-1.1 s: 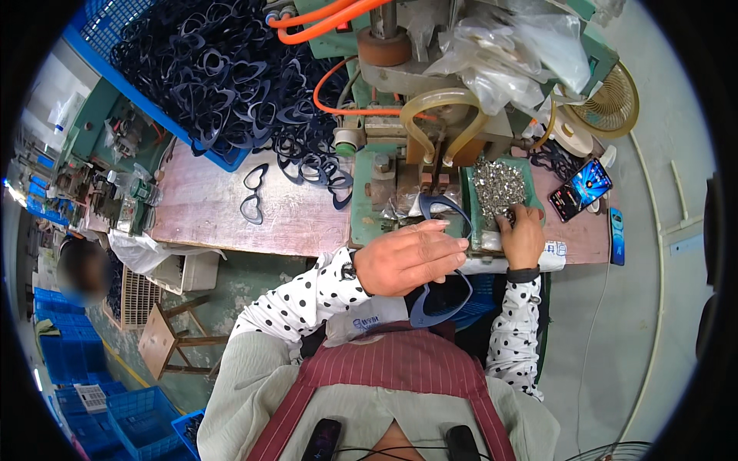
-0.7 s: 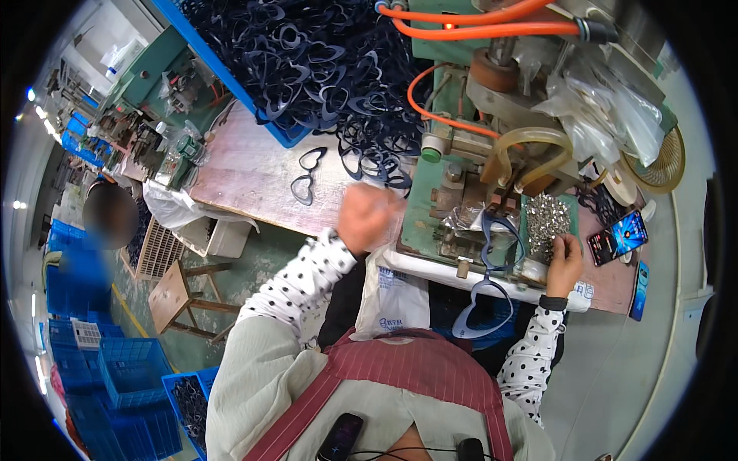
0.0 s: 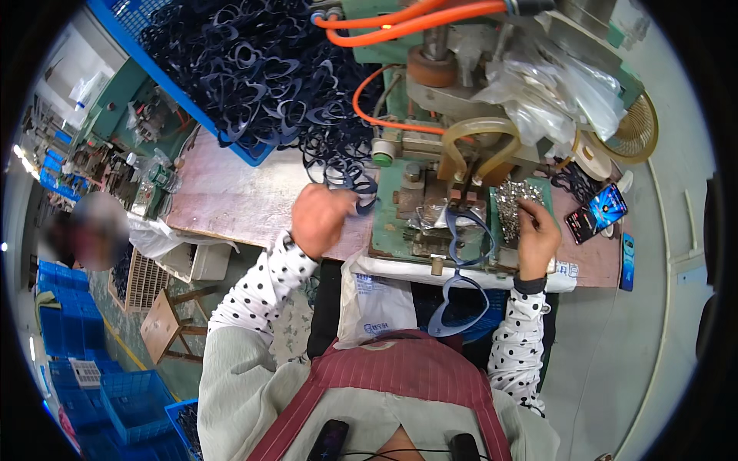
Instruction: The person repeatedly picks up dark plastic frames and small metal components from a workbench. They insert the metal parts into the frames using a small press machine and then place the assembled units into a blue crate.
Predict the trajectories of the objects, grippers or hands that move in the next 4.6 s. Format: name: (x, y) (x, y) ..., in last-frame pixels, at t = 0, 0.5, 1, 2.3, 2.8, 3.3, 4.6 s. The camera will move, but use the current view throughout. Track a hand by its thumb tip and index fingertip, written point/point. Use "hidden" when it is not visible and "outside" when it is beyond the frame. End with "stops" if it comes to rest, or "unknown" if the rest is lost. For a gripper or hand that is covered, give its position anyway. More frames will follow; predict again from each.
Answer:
navy heart-shaped glasses frame: (363, 233) (449, 276) (462, 282) (462, 270) (462, 270) hidden hidden
navy heart-shaped glasses frame: hidden hidden hidden hidden hidden (460, 292) (461, 273)
tangled bunch of navy glasses frames: hidden hidden hidden (325, 134) (321, 190) stops
left hand: (344, 207)/(353, 197) (460, 280)/(478, 264) (457, 291)/(481, 286) (347, 130)/(340, 128) (359, 189)/(370, 174) (450, 300)/(472, 295) (455, 291)/(479, 278)
right hand: (521, 213)/(521, 204) (472, 217)/(489, 194) (493, 201)/(515, 179) (535, 223)/(536, 217) (533, 212)/(535, 205) (474, 214)/(480, 197) (525, 221)/(528, 221)

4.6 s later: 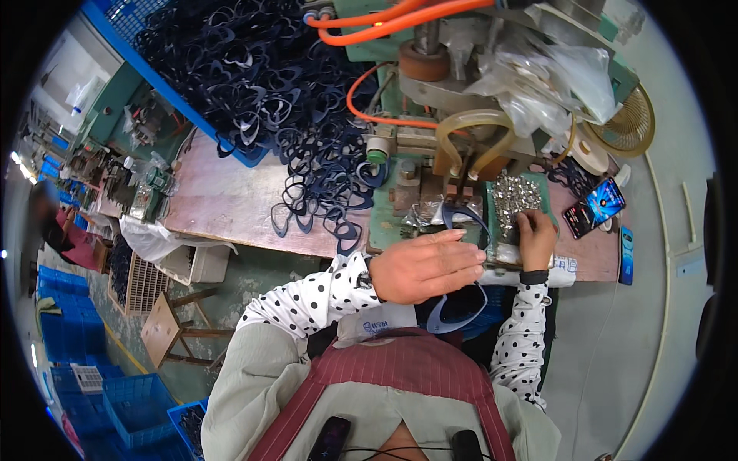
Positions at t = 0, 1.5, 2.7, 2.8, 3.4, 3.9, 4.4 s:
navy heart-shaped glasses frame: hidden (405, 235) (457, 268) (463, 269) (463, 269) (463, 269) hidden
navy heart-shaped glasses frame: hidden hidden hidden hidden hidden (440, 271) (444, 290)
left hand: (454, 288)/(477, 274) (394, 223)/(414, 218) (449, 258)/(459, 261) (413, 246)/(414, 247) (346, 168)/(336, 170) (448, 271)/(470, 264) (451, 297)/(470, 291)
right hand: (523, 217)/(526, 216) (465, 215)/(484, 190) (523, 216)/(526, 215) (528, 216)/(529, 216) (538, 218)/(538, 214) (480, 214)/(479, 196) (461, 200)/(487, 173)

